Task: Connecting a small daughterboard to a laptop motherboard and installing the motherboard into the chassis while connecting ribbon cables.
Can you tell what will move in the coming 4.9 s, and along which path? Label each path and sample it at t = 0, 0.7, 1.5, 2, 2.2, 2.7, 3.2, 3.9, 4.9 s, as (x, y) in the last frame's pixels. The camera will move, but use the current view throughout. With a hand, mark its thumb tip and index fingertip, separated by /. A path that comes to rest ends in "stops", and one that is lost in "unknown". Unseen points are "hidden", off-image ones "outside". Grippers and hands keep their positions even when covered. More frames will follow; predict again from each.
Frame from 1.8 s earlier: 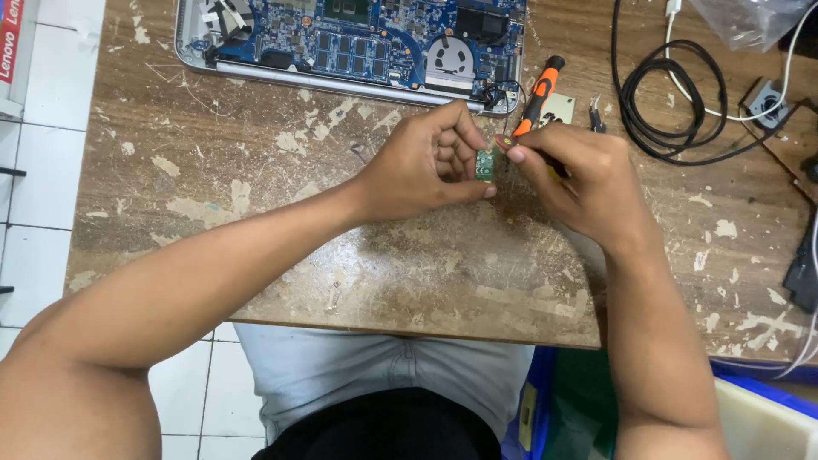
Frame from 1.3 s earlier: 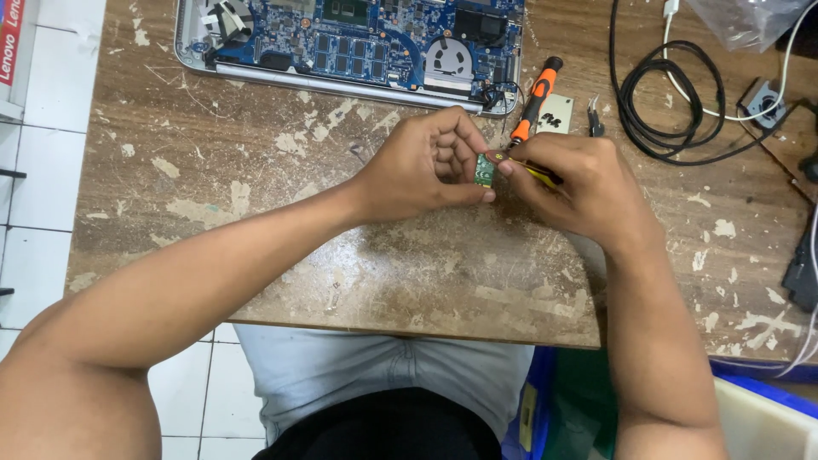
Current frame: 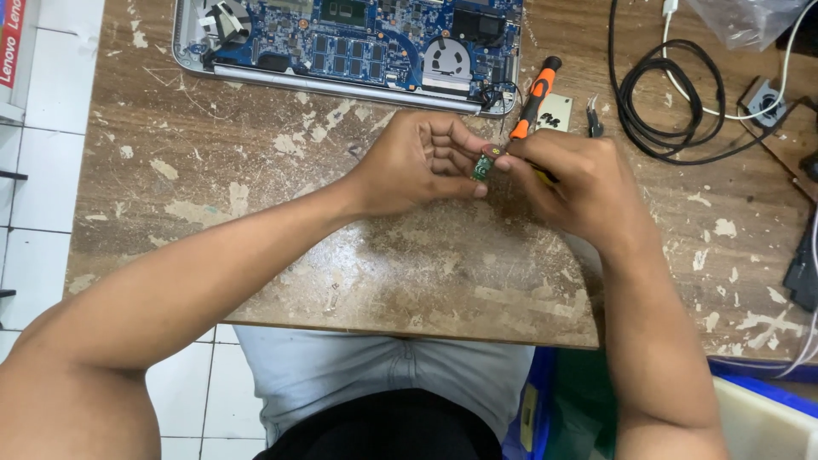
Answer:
small green daughterboard: (481, 169) (485, 167) (486, 190) (486, 176) (486, 176) (487, 183) (485, 189) (482, 180) (481, 179)
thin yellow-handled tool: (534, 171) (530, 194) (533, 188) (534, 196) (534, 190) (533, 202) stops
left hand: (486, 196)/(490, 154) (483, 197)/(487, 160) (486, 208)/(488, 177) (487, 204)/(489, 170) (488, 206)/(489, 171) (487, 206)/(488, 178) (491, 213)/(485, 185) (481, 199)/(479, 173) (482, 196)/(480, 170)
right hand: (504, 159)/(500, 163) (495, 188)/(491, 195) (499, 186)/(491, 189) (497, 195)/(487, 200) (499, 190)/(490, 193) (494, 204)/(487, 207) (496, 209)/(486, 209) (493, 200)/(483, 207) (491, 201)/(480, 210)

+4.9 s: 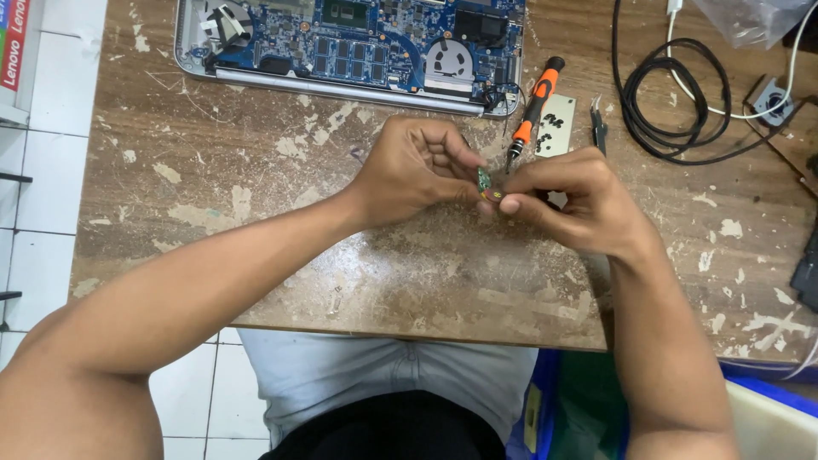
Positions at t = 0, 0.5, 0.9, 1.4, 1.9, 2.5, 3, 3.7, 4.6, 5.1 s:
thin yellow-handled tool: (536, 203) (533, 203) (537, 190) (536, 198) (537, 207) (539, 192) (533, 198) (533, 185) (536, 201) (535, 196)
left hand: (485, 198)/(484, 173) (482, 197)/(479, 172) (488, 197)/(490, 167) (490, 206)/(491, 171) (490, 215)/(491, 188) (488, 216)/(494, 183) (488, 204)/(486, 177) (489, 217)/(492, 186) (486, 211)/(491, 181) (485, 199)/(484, 173)
right hand: (494, 204)/(484, 212) (494, 202)/(485, 212) (500, 187)/(492, 196) (499, 199)/(490, 207) (502, 211)/(492, 219) (500, 188)/(493, 194) (501, 203)/(492, 212) (502, 184)/(491, 188) (503, 207)/(491, 216) (502, 207)/(491, 200)

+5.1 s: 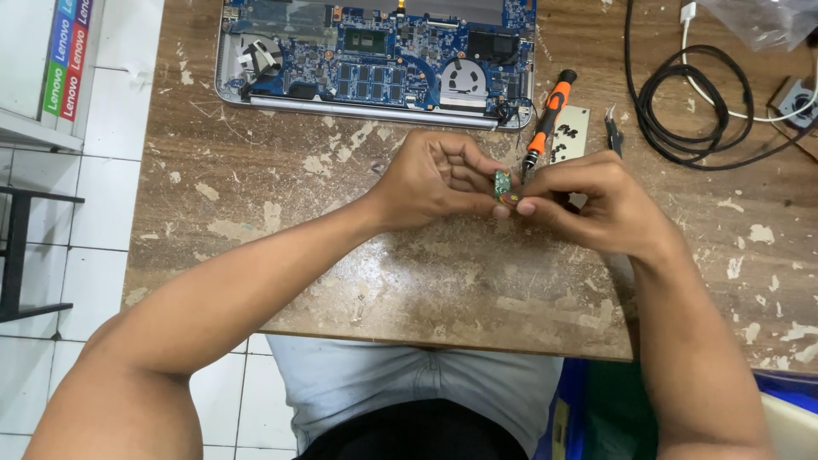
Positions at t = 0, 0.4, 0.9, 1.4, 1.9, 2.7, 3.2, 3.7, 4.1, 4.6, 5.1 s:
thin yellow-handled tool: (550, 203) (550, 196) (549, 199) (549, 193) (549, 200) (551, 184) (552, 175) (548, 175) (547, 193) (547, 201) (547, 181)
left hand: (500, 208)/(498, 183) (500, 199)/(499, 172) (500, 197)/(497, 176) (503, 198)/(502, 169) (503, 217)/(508, 185) (501, 217)/(509, 183) (503, 198)/(510, 157) (501, 189)/(507, 151) (498, 192)/(504, 160) (498, 197)/(498, 171) (504, 183)/(502, 164)
right hand: (517, 215)/(506, 209) (519, 194)/(510, 207) (519, 192)/(511, 212) (513, 190)/(509, 206) (512, 200)/(503, 213) (520, 179)/(513, 190) (518, 160)/(522, 167) (518, 160)/(512, 177) (508, 183)/(500, 200) (509, 191)/(504, 210) (512, 170)/(508, 184)

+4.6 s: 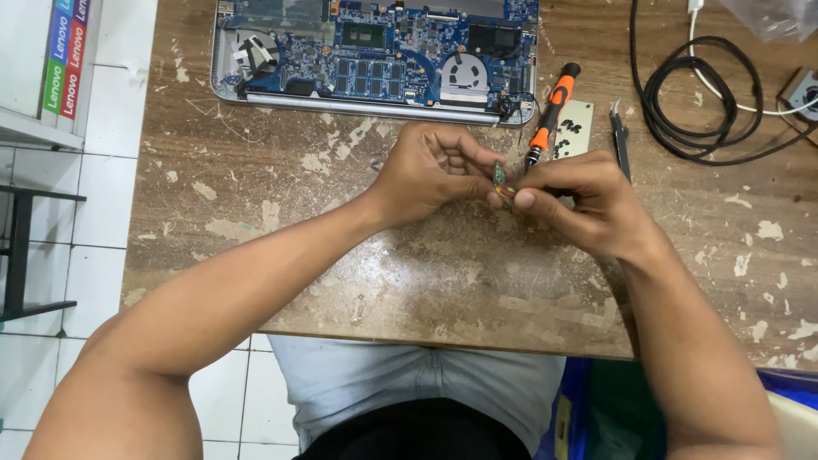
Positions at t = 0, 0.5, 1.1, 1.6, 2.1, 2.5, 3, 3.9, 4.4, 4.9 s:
small green daughterboard: (498, 176) (503, 169) (505, 157) (508, 151) (504, 151) (503, 151) (505, 146) (499, 147) (496, 151) (494, 162)
thin yellow-handled tool: (550, 199) (549, 179) (547, 172) (548, 167) (546, 171) (542, 162) (548, 162) (546, 164) (546, 184) (541, 215)
left hand: (499, 196)/(500, 169) (505, 181)/(503, 161) (505, 166)/(494, 152) (503, 165)/(505, 143) (503, 171)/(500, 144) (501, 175)/(500, 129) (500, 170)/(506, 134) (497, 164)/(501, 126) (494, 167)/(493, 131) (494, 173)/(489, 140)
right hand: (511, 189)/(505, 209) (514, 167)/(510, 182) (515, 156)/(511, 173) (520, 147)/(521, 162) (518, 145)/(522, 161) (516, 144)/(513, 164) (524, 143)/(520, 168) (511, 144)/(513, 168) (510, 158)/(503, 180) (510, 174)/(510, 203)

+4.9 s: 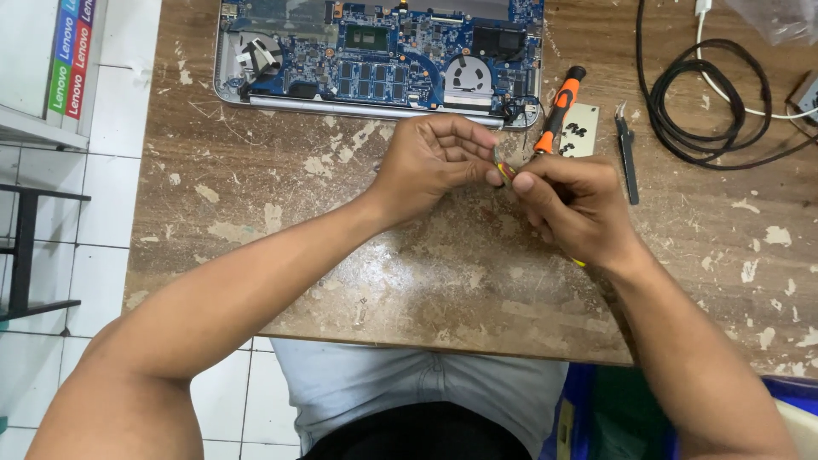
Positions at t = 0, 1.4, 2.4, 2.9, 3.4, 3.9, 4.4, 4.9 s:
small green daughterboard: (500, 166) (504, 150) (506, 163) (510, 173) (509, 179) (506, 189) (506, 177) (506, 181)
thin yellow-handled tool: (547, 220) (548, 164) (550, 171) (553, 177) (557, 195) (557, 225) stops
left hand: (500, 177)/(495, 143) (507, 173)/(507, 130) (510, 188)/(513, 137) (517, 194)/(521, 121) (513, 199)/(519, 120) (513, 204)/(518, 137) (510, 194)/(513, 134) (508, 191)/(512, 129)
right hand: (516, 178)/(515, 208) (515, 146)/(516, 166) (522, 159)/(518, 172) (524, 165)/(520, 180) (519, 193)/(514, 209) (522, 195)/(518, 219) (521, 184)/(517, 213) (524, 184)/(520, 212)

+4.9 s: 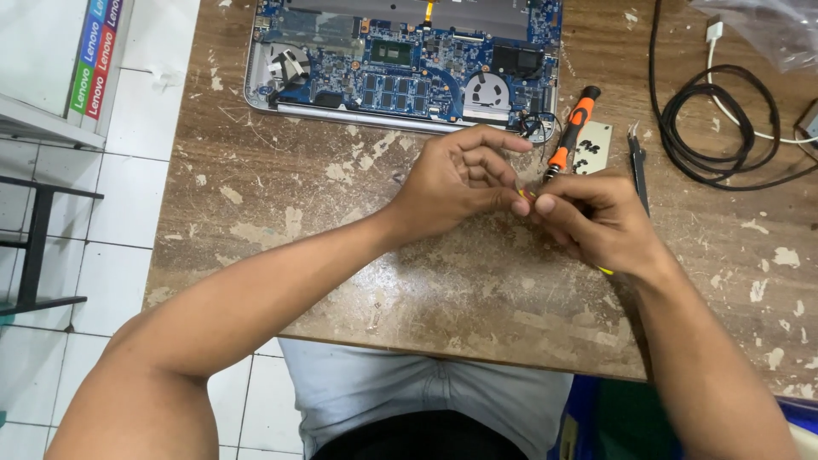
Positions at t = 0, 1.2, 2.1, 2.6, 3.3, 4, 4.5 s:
small green daughterboard: (521, 193) (521, 170) (503, 205) (497, 198) (497, 201) (497, 205) (497, 208)
thin yellow-handled tool: (567, 233) (566, 194) (552, 212) (558, 204) (553, 206) (543, 218) (536, 232)
left hand: (524, 203)/(528, 144) (530, 183)/(524, 158) (500, 230)/(507, 198) (496, 232)/(499, 217) (493, 209)/(499, 200) (501, 193)/(506, 194) (497, 192)/(504, 198)
right hand: (538, 197)/(534, 224) (536, 180)/(534, 191) (528, 209)/(533, 219) (541, 204)/(531, 192) (535, 204)/(532, 194) (526, 216)/(515, 214) (522, 232)/(508, 230)

